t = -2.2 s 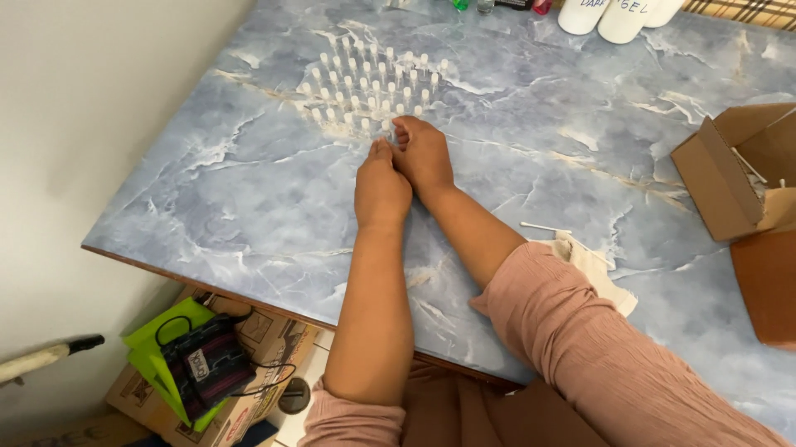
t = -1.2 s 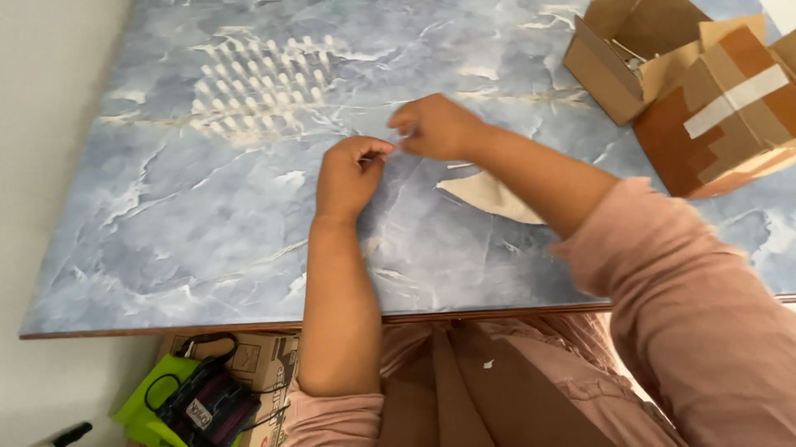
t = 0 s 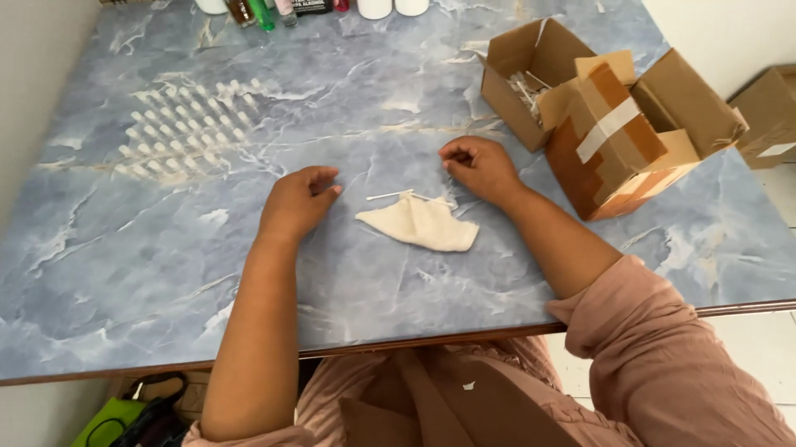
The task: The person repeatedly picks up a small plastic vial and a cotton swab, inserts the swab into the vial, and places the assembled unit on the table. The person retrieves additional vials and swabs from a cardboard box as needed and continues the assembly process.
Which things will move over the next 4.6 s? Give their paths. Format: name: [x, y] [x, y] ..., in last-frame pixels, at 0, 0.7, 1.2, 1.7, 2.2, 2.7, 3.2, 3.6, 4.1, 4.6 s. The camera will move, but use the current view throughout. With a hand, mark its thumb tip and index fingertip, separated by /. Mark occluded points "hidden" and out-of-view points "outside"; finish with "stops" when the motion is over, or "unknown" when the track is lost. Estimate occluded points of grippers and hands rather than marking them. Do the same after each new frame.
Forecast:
cardboard box with orange tape: [628, 139] [628, 139] [628, 139] [628, 139] [628, 139] [613, 177] [620, 165] [622, 161] [625, 158] [627, 156]
left hand: [337, 191]/[334, 175] [404, 182]/[408, 173] [404, 186]/[410, 178] [404, 186]/[409, 175] [512, 133]/[526, 112] [667, 94]/[638, 111] [619, 99]/[611, 110] [618, 103]/[600, 114] [632, 112]/[594, 111] [622, 106]/[600, 117]
right hand: [447, 163]/[442, 152] [437, 176]/[434, 165] [438, 176]/[433, 168] [436, 176]/[432, 169] [529, 102]/[529, 93] [673, 96]/[653, 91] [623, 144]/[623, 150] [621, 144]/[622, 154] [628, 146]/[625, 147] [620, 144]/[620, 151]

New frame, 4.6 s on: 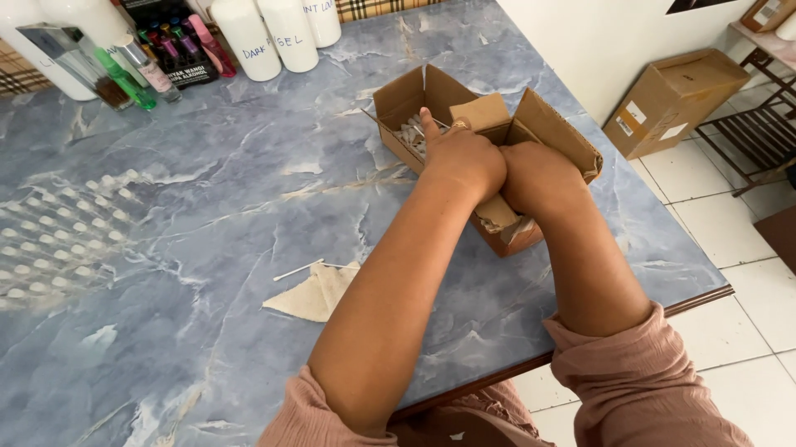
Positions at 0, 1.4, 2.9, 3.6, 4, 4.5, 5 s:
small clear vial: hidden hidden [316, 258] [311, 245] [301, 248] [283, 242] [307, 247]
white cloth: [311, 294] [311, 294] [311, 294] [311, 294] [311, 294] [305, 315] [299, 288]
left hand: [496, 152]/[484, 159] [486, 145]/[476, 137] [322, 263]/[315, 249] [308, 259]/[303, 237] [298, 253]/[297, 236] [284, 248]/[281, 235] [312, 262]/[306, 237]
right hand: [507, 183]/[510, 188] [478, 144]/[471, 134] [321, 260]/[317, 240] [327, 252]/[317, 235] [323, 274]/[313, 261] [330, 302]/[329, 297] [318, 251]/[314, 247]

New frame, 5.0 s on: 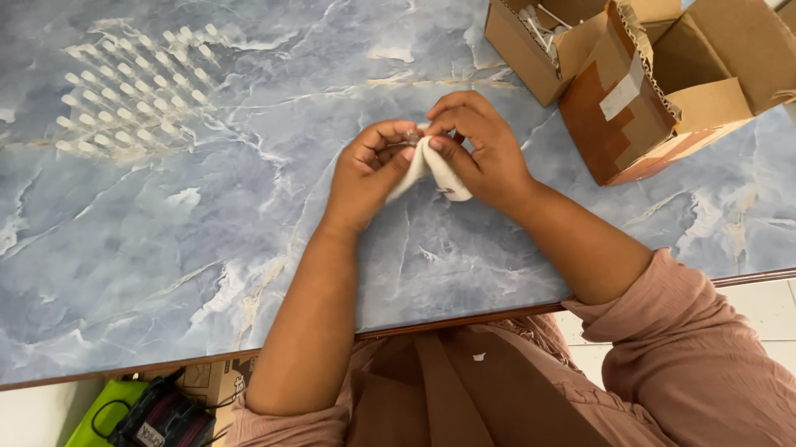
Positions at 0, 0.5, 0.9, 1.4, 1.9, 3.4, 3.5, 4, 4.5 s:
right hand: [429, 139]/[426, 134] [425, 135]/[417, 132] [423, 142]/[421, 132] [424, 140]/[424, 136] [425, 143]/[427, 132] [423, 153]/[421, 129] [422, 152]/[420, 130] [422, 148]/[420, 125] [421, 156]/[420, 134]

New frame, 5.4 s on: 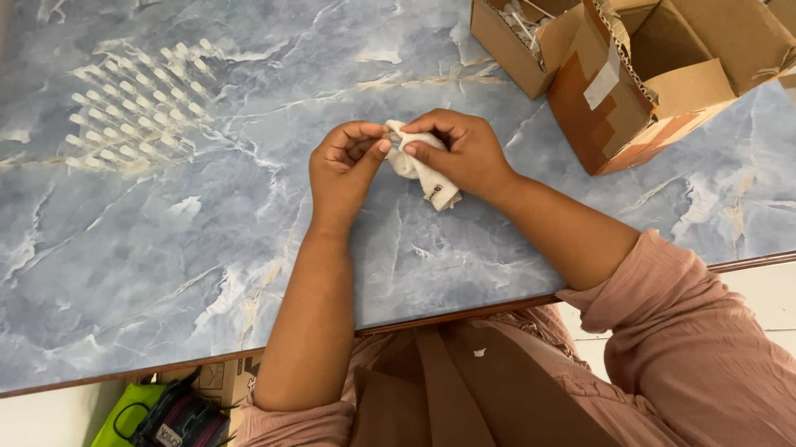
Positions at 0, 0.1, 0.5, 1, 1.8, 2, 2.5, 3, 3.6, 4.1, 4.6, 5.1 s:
small clear vial: [391, 140] [390, 140] [388, 136] [390, 138] [392, 140] [393, 144] [355, 128] [350, 128] [348, 126] [354, 130] [372, 143] [380, 150]
white cloth: [422, 165] [422, 167] [421, 165] [420, 168] [422, 172] [422, 172] [407, 208] [414, 205] stops
white cotton swab: hidden hidden hidden hidden hidden hidden [384, 158] [384, 158] [396, 136] [406, 117] [396, 140] [394, 149]
left hand: [390, 141]/[381, 129] [395, 146]/[386, 134] [387, 137]/[381, 123] [394, 146]/[387, 130] [401, 151]/[389, 122] [405, 151]/[396, 135] [366, 132]/[357, 118] [361, 132]/[354, 117] [358, 132]/[351, 119] [360, 135]/[354, 121] [388, 151]/[380, 132] [395, 157]/[393, 138]
right hand: [407, 147]/[404, 129] [405, 152]/[403, 134] [406, 144]/[405, 123] [402, 155]/[400, 136] [402, 147]/[400, 128] [404, 144]/[406, 129] [389, 206]/[385, 198] [401, 167]/[393, 151] [397, 160]/[409, 156] [423, 122]/[423, 123] [413, 138]/[414, 139] [410, 145]/[416, 146]

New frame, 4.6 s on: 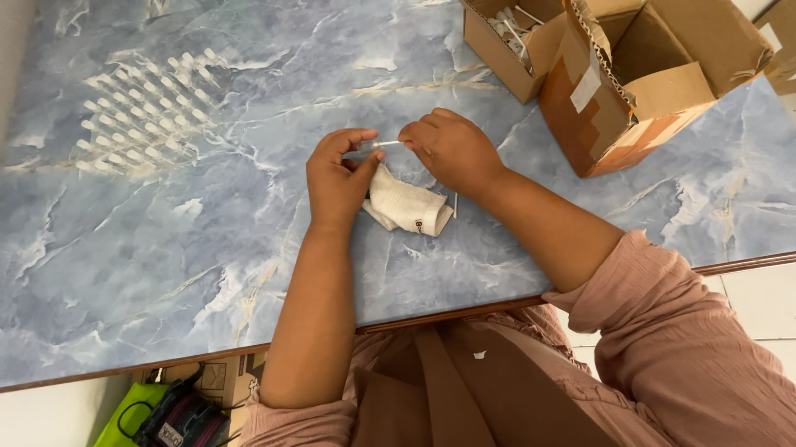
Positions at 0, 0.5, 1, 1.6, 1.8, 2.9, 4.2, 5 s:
white cotton swab: [389, 143] [388, 151] [391, 154] [388, 153] [388, 150] [387, 153] [396, 145] [394, 178]
right hand: [406, 140]/[408, 141] [404, 148]/[410, 149] [408, 148]/[413, 151] [407, 147]/[412, 152] [406, 144]/[408, 150] [403, 152]/[409, 155] [411, 151]/[415, 155] [393, 178]/[386, 152]

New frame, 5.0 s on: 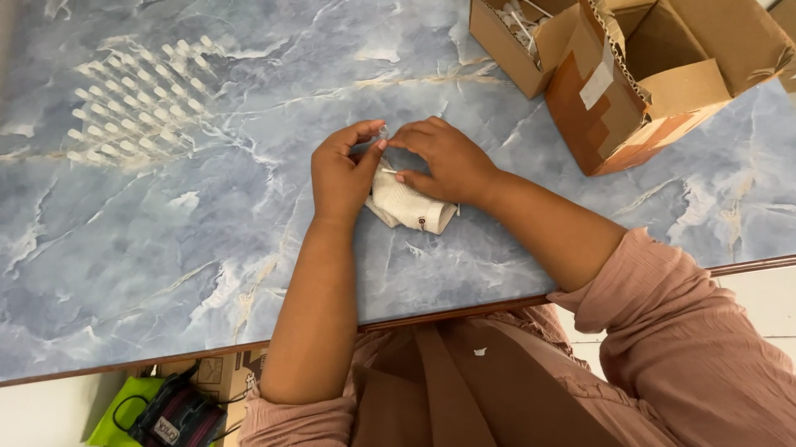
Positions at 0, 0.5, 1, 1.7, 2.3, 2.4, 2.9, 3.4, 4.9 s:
left hand: [384, 143]/[382, 125] [382, 142]/[378, 125] [381, 147]/[378, 126] [384, 158]/[376, 121] [386, 168]/[371, 123] [387, 169]/[371, 123] [362, 151]/[344, 114] [392, 130]/[379, 88] [538, 39]/[526, 30]
right hand: [396, 174]/[389, 146] [398, 174]/[391, 149] [400, 175]/[391, 156] [402, 175]/[392, 154] [402, 175]/[394, 155] [402, 176]/[394, 156] [412, 141]/[409, 141] [434, 96]/[431, 96] [533, 20]/[527, 18]

